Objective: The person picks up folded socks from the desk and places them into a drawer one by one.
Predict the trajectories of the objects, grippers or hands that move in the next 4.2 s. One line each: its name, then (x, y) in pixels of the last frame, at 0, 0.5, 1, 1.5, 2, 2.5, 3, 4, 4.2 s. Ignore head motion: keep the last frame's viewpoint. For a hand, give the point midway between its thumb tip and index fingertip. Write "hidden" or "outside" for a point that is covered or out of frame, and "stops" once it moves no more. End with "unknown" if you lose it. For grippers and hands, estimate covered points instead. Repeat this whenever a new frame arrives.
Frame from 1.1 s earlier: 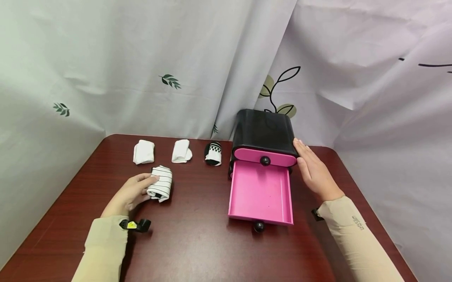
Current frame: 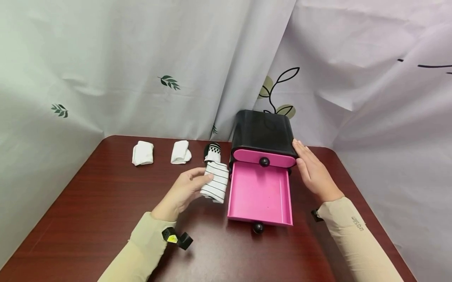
white folded sock with thin black stripes: (215, 182) (243, 184) (266, 190) (274, 194) (278, 198) stops
left hand: (208, 175) (235, 178) (259, 184) (264, 186) (268, 188) (270, 193) (265, 187) (209, 150) (207, 150)

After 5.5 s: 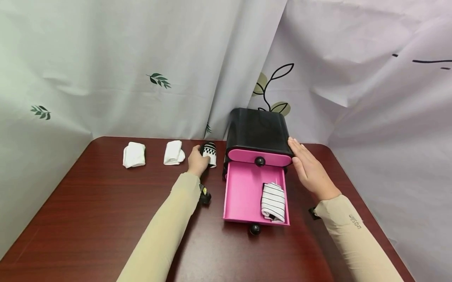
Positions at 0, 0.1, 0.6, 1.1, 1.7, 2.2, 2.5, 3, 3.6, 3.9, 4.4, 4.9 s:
black and white checkered folded sock: (209, 154) (209, 155) (207, 158) (202, 158) (203, 161) (209, 167) (221, 178) (237, 185) (245, 193) (248, 196) (244, 198) (241, 197)
left hand: (198, 152) (199, 152) (200, 157) (196, 159) (195, 159) (201, 163) (215, 172) (232, 178) (240, 187) (241, 192) (235, 188) (232, 188)

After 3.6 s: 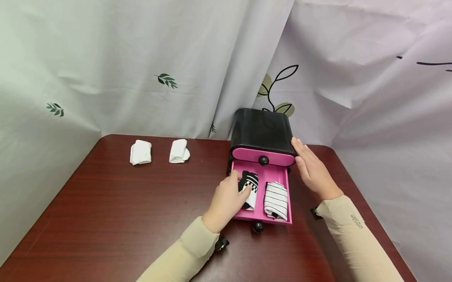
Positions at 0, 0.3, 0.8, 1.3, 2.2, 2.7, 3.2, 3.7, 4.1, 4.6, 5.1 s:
pink drawer with black knob: (259, 193) (259, 193) (259, 193) (259, 193) (259, 193) (259, 193) (259, 193) (260, 193) (261, 190) (261, 184) (260, 181)
left hand: (243, 185) (244, 189) (238, 186) (236, 185) (254, 231) (256, 242) (259, 234) (261, 234) (262, 224) (262, 210) (261, 200)

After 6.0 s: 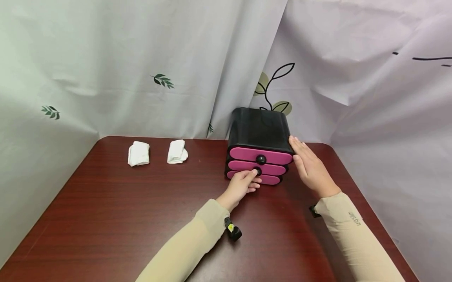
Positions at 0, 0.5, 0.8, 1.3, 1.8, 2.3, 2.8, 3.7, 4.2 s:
pink drawer with black knob: (255, 179) (255, 179) (255, 179) (255, 179) (254, 179) (254, 182) (254, 188) (255, 197) (255, 203)
left hand: (256, 175) (255, 175) (252, 178) (248, 182) (251, 183) (251, 189) (252, 202) (254, 225) (253, 238)

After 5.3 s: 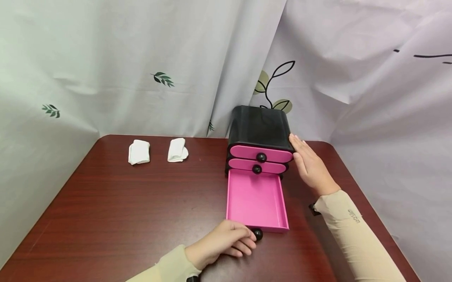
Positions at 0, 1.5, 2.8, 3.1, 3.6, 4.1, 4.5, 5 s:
plain white folded sock: (177, 150) (178, 150) (183, 155) (185, 157) (188, 155) (198, 156) (207, 162) (218, 171)
left hand: (251, 240) (165, 144) (173, 154) (176, 158) (180, 155) (191, 158) (200, 164) (212, 172)

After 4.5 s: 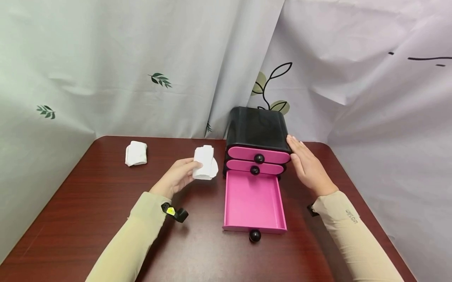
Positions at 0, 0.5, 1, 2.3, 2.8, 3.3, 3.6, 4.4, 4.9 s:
plain white folded sock: (205, 163) (217, 172) (234, 184) (265, 202) (268, 208) stops
left hand: (198, 165) (210, 173) (227, 185) (258, 200) (259, 206) (259, 214) (256, 209) (196, 165) (143, 149)

